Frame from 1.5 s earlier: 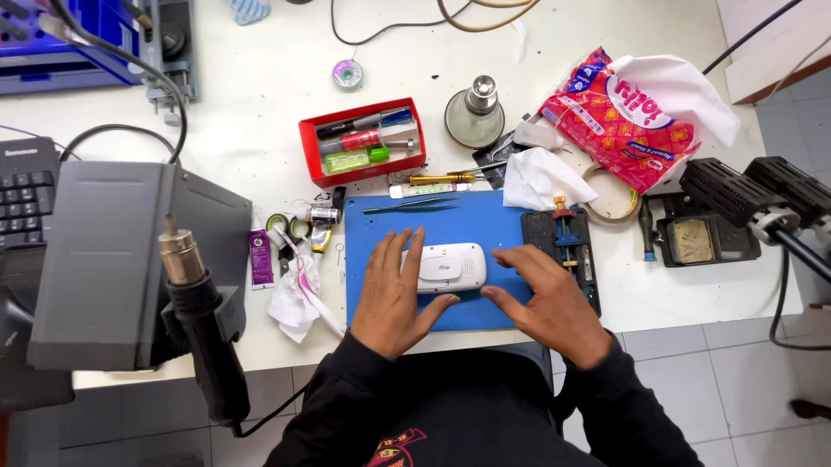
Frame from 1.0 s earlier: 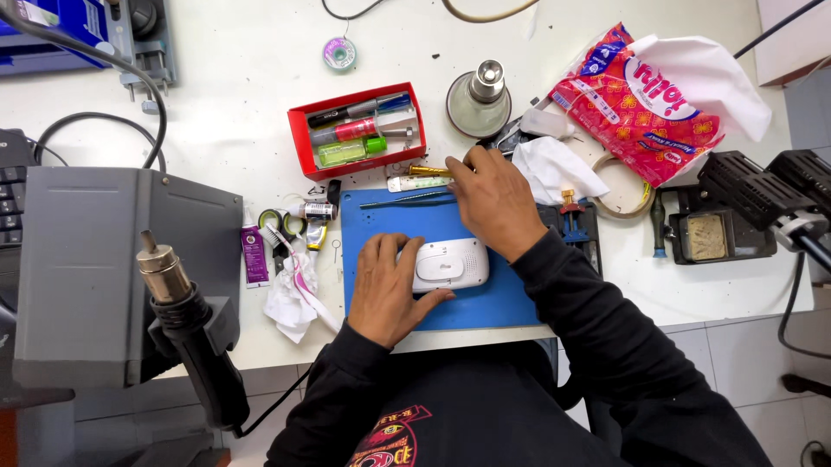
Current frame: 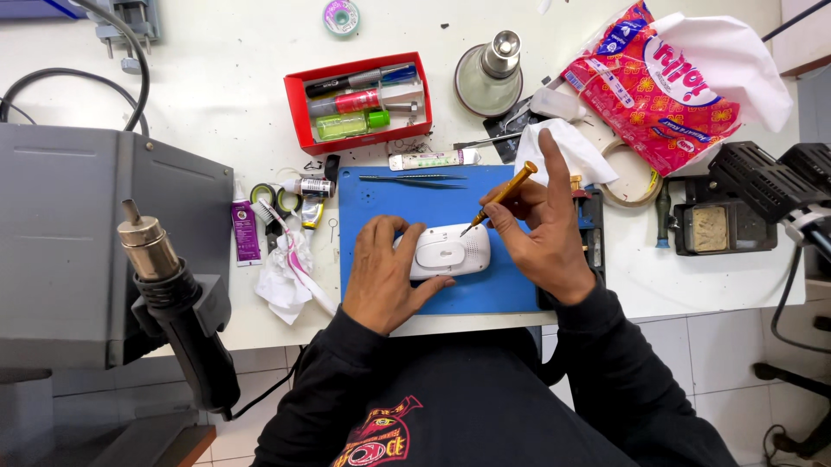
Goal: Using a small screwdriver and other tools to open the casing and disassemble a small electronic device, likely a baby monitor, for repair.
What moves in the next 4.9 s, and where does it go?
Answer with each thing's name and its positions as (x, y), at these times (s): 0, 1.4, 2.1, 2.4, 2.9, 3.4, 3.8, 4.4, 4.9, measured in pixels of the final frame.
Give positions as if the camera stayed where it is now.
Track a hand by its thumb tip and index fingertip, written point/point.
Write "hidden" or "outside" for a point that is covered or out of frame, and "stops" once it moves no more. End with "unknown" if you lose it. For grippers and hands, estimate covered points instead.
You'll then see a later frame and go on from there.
gold precision screwdriver: (503, 195) (494, 218) stops
left hand: (447, 280)/(421, 228) (448, 279)/(420, 228) (450, 280)/(422, 227) (450, 280)/(422, 224) (435, 279)/(415, 229) (433, 278)/(411, 237) (429, 281)/(413, 232) (452, 269)/(441, 205) (453, 290)/(393, 198)
right hand: (491, 208)/(534, 139) (486, 223)/(491, 194) (488, 217)/(484, 186) (494, 222)/(485, 190) (494, 221)/(488, 186) (489, 223)/(481, 192) (489, 222)/(481, 189) (493, 219)/(488, 187) (497, 217)/(497, 186)

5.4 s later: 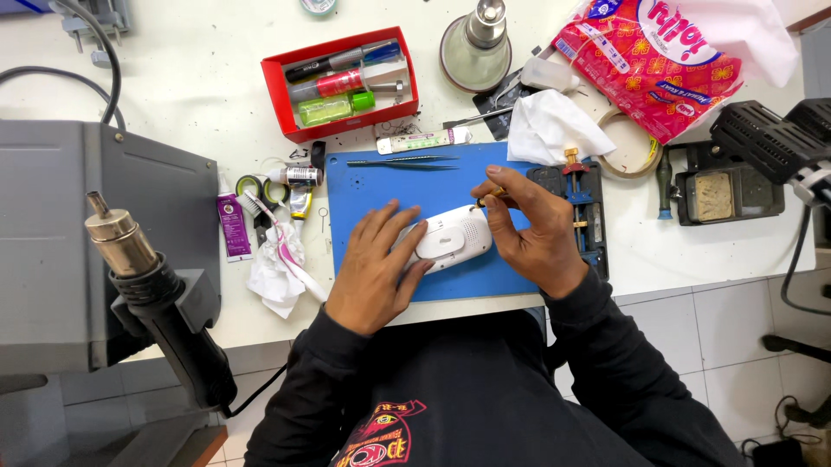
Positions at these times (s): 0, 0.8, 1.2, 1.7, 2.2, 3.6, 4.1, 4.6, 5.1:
gold precision screwdriver: (491, 196) (496, 190) (489, 189) (496, 190) (497, 186) (505, 191) (494, 197) (511, 196) (505, 219)
left hand: (434, 263)/(430, 226) (477, 217)/(474, 178) (462, 207)/(481, 184) (470, 215)/(482, 190) (447, 208)/(472, 188) (463, 224)/(465, 201) (464, 224)/(465, 202) (465, 261)/(456, 206) (469, 253)/(450, 200)
right hand: (494, 199)/(489, 166) (489, 191)/(496, 150) (482, 194)/(483, 160) (496, 193)/(500, 157) (490, 191)/(495, 151) (500, 195)/(512, 152) (488, 201)/(499, 160) (508, 201)/(523, 160) (503, 224)/(510, 216)

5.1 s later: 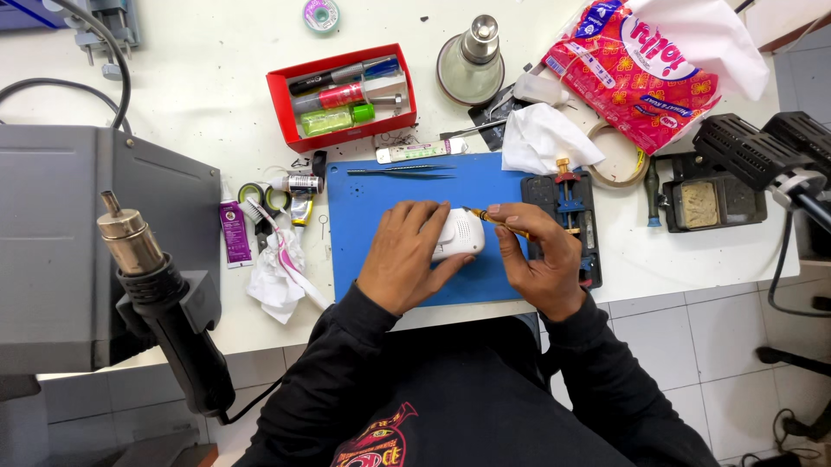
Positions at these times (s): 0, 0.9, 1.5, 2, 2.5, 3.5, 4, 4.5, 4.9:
white baby monitor: (440, 236) (437, 238) (432, 239) (432, 239) (432, 239) (422, 240) (417, 242) (426, 239) (426, 238)
gold precision screwdriver: (501, 223) (492, 221) (491, 219) (489, 216) (474, 206) (439, 196) (430, 199) (420, 202) (418, 203)
tiny screw: (464, 208) (445, 206) hidden hidden hidden (375, 187) stops
left hand: (467, 257)/(448, 206) (454, 228)/(439, 208) (439, 210)/(439, 212) (373, 185)/(376, 186) (375, 191)/(378, 187) (423, 243)/(409, 219) (422, 240)/(408, 218) (421, 240)/(409, 218) (424, 214)/(435, 196)
right hand: (499, 228)/(506, 220) (496, 223)/(502, 214) (496, 222)/(510, 207) (494, 217)/(507, 200) (476, 206)/(482, 174) (430, 196)/(434, 164) (410, 210)/(409, 184) (419, 203)/(400, 182) (421, 206)/(401, 176)

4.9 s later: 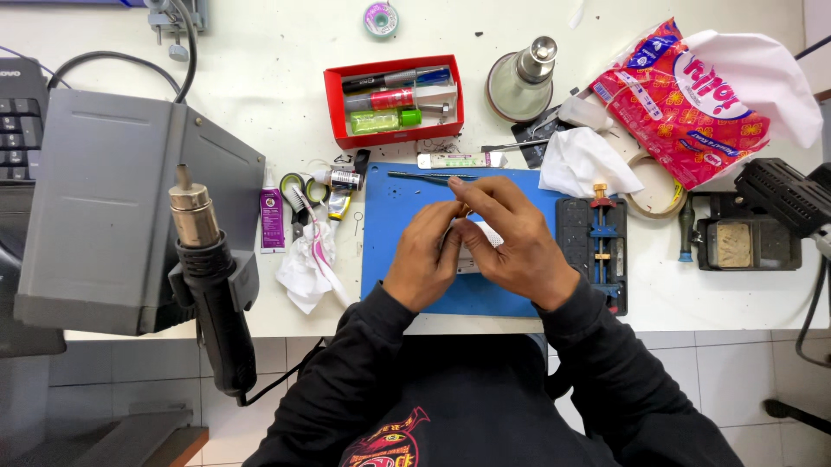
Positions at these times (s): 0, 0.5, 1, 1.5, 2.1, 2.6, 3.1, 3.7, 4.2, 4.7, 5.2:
gold precision screwdriver: (462, 210) (470, 207) (476, 205) (473, 214) (476, 211) (475, 215) (488, 211) (505, 208) (508, 216) (508, 211) (519, 204)
left hand: (461, 222)/(475, 206) (468, 228)/(464, 209) (470, 250)/(456, 220) (470, 251)/(452, 218) (467, 256)/(451, 213) (466, 258)/(451, 215) (470, 255)/(449, 213) (472, 254)/(444, 206) (473, 254)/(441, 203) (458, 227)/(446, 228) (424, 208)/(429, 213)
right hand: (464, 213)/(451, 182) (471, 205)/(462, 183) (465, 209)/(459, 181) (471, 219)/(461, 183) (464, 219)/(459, 184) (460, 227)/(464, 186) (479, 219)/(489, 177) (510, 201)/(534, 190) (515, 210)/(535, 209) (515, 203)/(535, 203) (524, 194)/(542, 188)

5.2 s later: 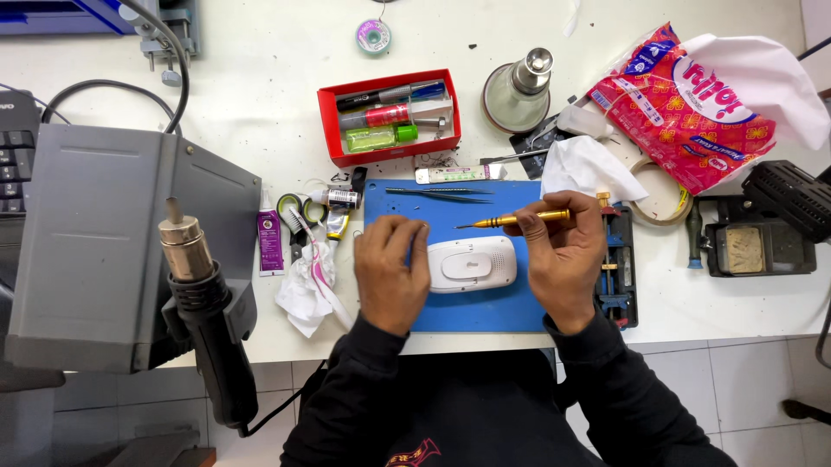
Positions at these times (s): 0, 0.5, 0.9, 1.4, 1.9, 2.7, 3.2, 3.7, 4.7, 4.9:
gold precision screwdriver: (519, 219) (487, 199) (492, 205) (505, 216) (508, 230) (496, 271) (463, 291) hidden hidden hidden
left hand: (422, 226)/(428, 231) (419, 213)/(417, 213) (397, 222)/(396, 216) (464, 301)/(446, 242) (449, 301)/(432, 219) (461, 294)/(454, 235) (456, 294)/(456, 237) (456, 293)/(454, 239) (479, 294)/(472, 283) (479, 299)/(478, 270)
right hand: (524, 209)/(543, 202) (477, 198)/(507, 167) (490, 200)/(510, 166) (508, 206)/(523, 172) (506, 221)/(521, 186) (484, 272)/(492, 243) (458, 305)/(447, 303) (471, 303)/(443, 303) (459, 305)/(453, 280) (466, 290)/(453, 276)

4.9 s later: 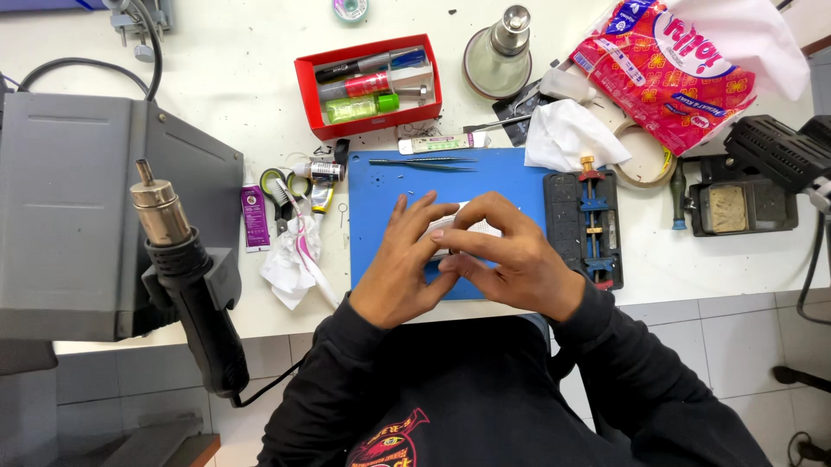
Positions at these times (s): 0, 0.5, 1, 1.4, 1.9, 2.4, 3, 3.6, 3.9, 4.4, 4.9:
gold precision screwdriver: hidden (460, 250) (461, 252) (454, 244) (468, 231) (452, 211) (481, 204) (488, 200) (510, 183) (500, 174) (532, 204)
tiny screw: hidden hidden hidden hidden hidden hidden (463, 252) (461, 249) (441, 226) (410, 190) (410, 190)
left hand: (465, 264)/(463, 235) (447, 266)/(453, 228) (444, 266)/(453, 225) (445, 264)/(452, 223) (444, 262)/(453, 220) (437, 264)/(451, 219) (444, 258)/(452, 221) (458, 243)/(455, 247) (431, 219)/(430, 227) (398, 188)/(398, 189) (485, 251)/(481, 207)
right hand: (448, 249)/(434, 234) (447, 255)/(430, 227) (443, 258)/(433, 221) (442, 257)/(432, 218) (459, 242)/(449, 207) (438, 212)/(436, 169) (480, 191)/(484, 148) (488, 186)/(495, 147) (521, 166)/(530, 127) (504, 168)/(519, 129) (527, 202)/(540, 164)

